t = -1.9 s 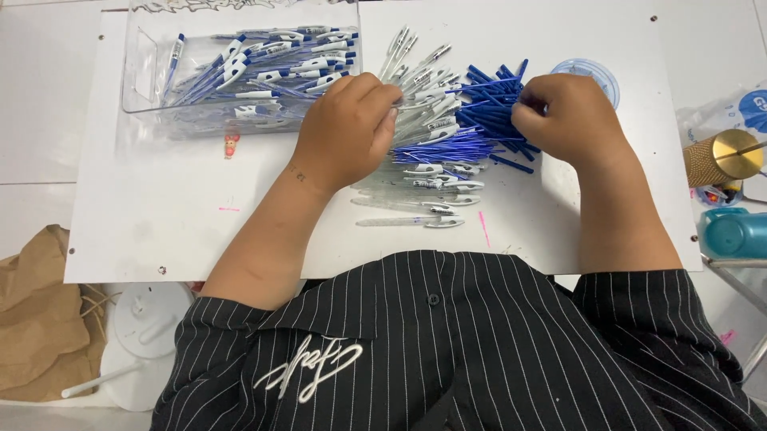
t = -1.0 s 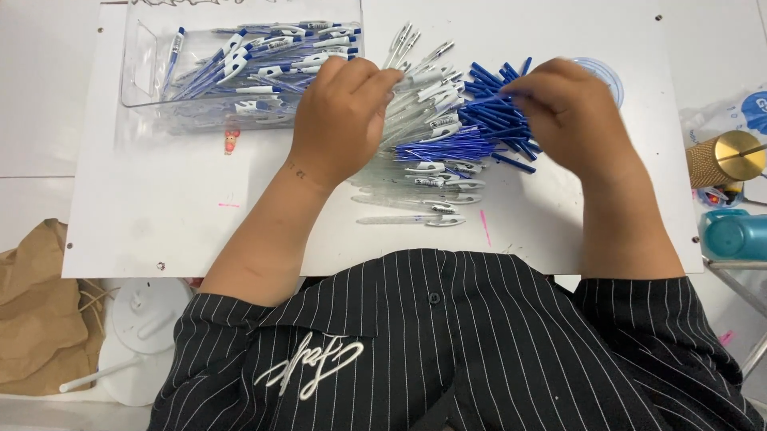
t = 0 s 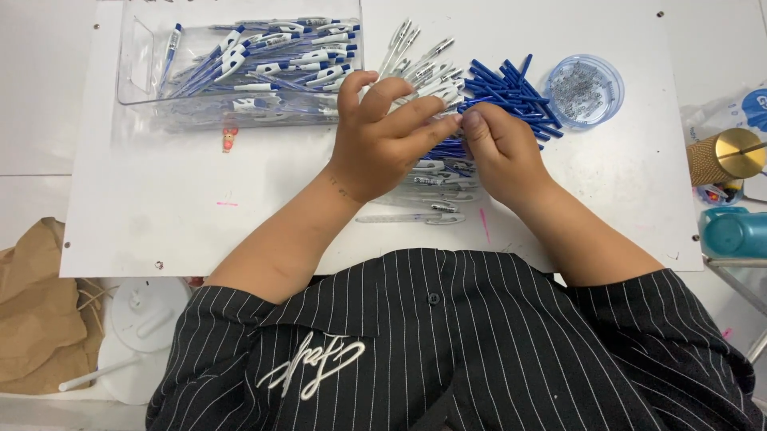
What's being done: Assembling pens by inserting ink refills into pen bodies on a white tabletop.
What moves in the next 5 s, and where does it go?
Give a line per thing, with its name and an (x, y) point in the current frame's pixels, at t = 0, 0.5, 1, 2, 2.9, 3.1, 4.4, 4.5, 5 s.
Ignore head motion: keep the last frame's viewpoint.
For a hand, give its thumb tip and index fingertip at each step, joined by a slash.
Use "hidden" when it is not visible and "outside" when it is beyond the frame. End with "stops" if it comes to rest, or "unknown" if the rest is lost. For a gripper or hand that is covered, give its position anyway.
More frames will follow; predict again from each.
clear pen body with white clip: (441, 119) (422, 91) hidden hidden hidden hidden hidden hidden hidden
left hand: (446, 112)/(454, 119) (412, 110)/(414, 95) (382, 68)/(358, 49) (359, 57)/(315, 78) (426, 121)/(429, 108) (427, 128)/(428, 117) (406, 108)/(428, 98) (418, 110)/(440, 109) (425, 109)/(449, 117)
right hand: (468, 115)/(468, 143) (542, 58)/(533, 83) (566, 47)/(574, 68) (549, 50)/(548, 61) (485, 112)/(474, 106) (480, 117)/(472, 118) (492, 94)/(476, 101) (476, 106)/(460, 110) (462, 120)/(459, 136)

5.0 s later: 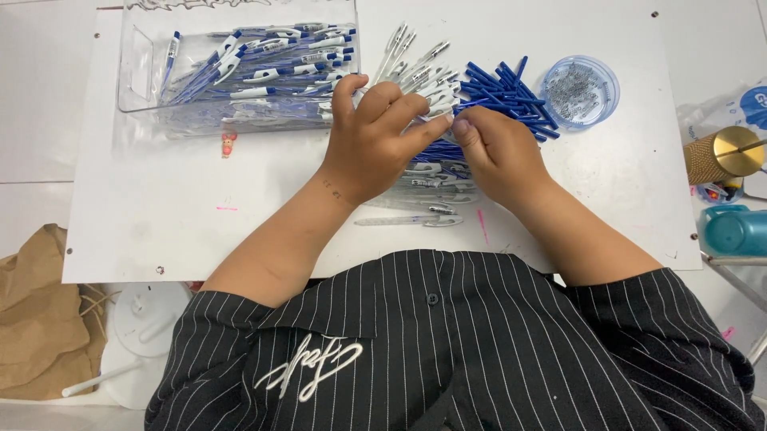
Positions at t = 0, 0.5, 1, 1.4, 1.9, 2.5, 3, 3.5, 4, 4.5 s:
clear pen body with white clip: (436, 119) (427, 107) (378, 64) (405, 91) (438, 120) (436, 109) (421, 94) (418, 106) hidden hidden
thin blue ink refill: hidden (463, 122) (460, 93) hidden hidden hidden hidden hidden hidden hidden
left hand: (421, 112)/(445, 120) (409, 91)/(426, 93) (335, 68)/(369, 46) (368, 85)/(403, 72) (437, 107)/(453, 112) (403, 91)/(440, 95) (386, 89)/(425, 83) (409, 110)/(410, 99) (349, 49)/(336, 41) (359, 79)/(321, 97)
right hand: (459, 123)/(456, 138) (461, 128)/(461, 133) (491, 106)/(483, 89) (461, 137)/(461, 113) (476, 112)/(452, 126) (503, 82)/(476, 116) (503, 85)/(500, 114) (565, 64)/(575, 74) (548, 63)/(555, 65) (458, 123)/(473, 121)

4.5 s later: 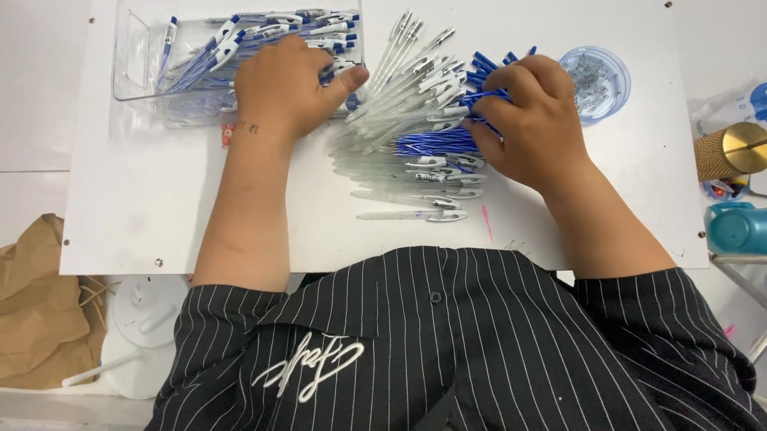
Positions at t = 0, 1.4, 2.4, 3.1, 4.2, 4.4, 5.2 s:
clear pen body with white clip: hidden (441, 109) (416, 83) (434, 110) (390, 53) (407, 70) (437, 87)
dark blue plastic tube: hidden (485, 101) (539, 62) hidden hidden hidden hidden
left hand: (362, 69)/(322, 87) (422, 109)/(431, 98) (397, 91)/(405, 80) (396, 85)/(434, 92) (354, 67)/(381, 43) (364, 71)/(400, 56) (414, 79)/(438, 68)
right hand: (464, 116)/(479, 114) (493, 102)/(485, 97) (579, 57)/(564, 87) (459, 128)/(453, 110) (517, 81)/(500, 80) (475, 115)/(471, 107) (513, 72)/(488, 119)

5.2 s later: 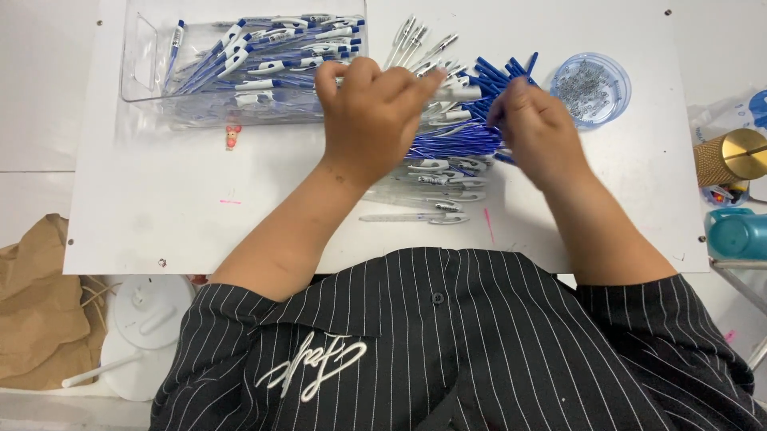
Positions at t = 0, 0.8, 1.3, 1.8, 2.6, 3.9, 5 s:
clear pen body with white clip: hidden hidden hidden hidden (443, 112) (436, 88) (413, 71)
left hand: (418, 84)/(443, 74) (335, 40)/(323, 42) (348, 53)/(300, 98) (365, 51)/(330, 3) (441, 119)/(433, 103) (422, 95)/(428, 81) (370, 68)/(408, 58)
right hand: (516, 78)/(490, 124) (570, 65)/(578, 75) (554, 62)/(588, 101) (524, 72)/(540, 53) (496, 111)/(490, 113) (516, 81)/(503, 86) (513, 96)/(496, 83)

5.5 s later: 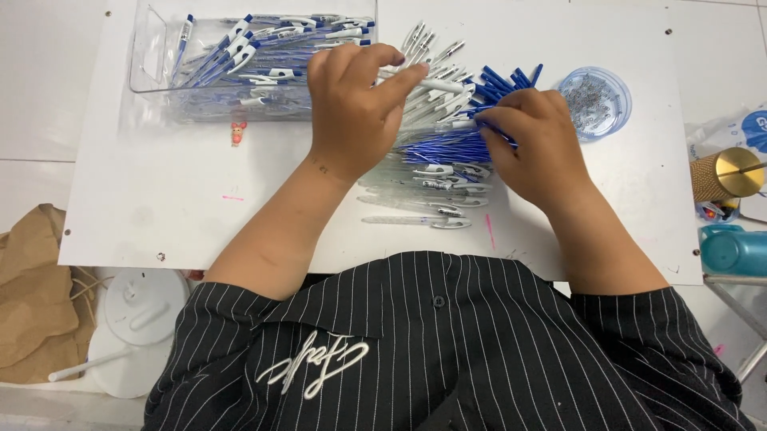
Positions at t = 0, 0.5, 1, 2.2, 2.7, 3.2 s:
clear pen body with white clip: (427, 83) (459, 125) (448, 105) hidden hidden hidden
clear pen body with white clip: hidden hidden hidden hidden (433, 128) (450, 114)
left hand: (385, 81)/(423, 72) (470, 121)/(476, 127) (427, 108)/(440, 93) (395, 104)/(335, 66) (441, 96)/(429, 92) (448, 124)/(421, 117)
right hand: (486, 128)/(477, 117) (489, 120)/(477, 138) (546, 78)/(556, 107) (557, 67)/(572, 58) (461, 139)/(460, 135) (509, 107)/(501, 120)

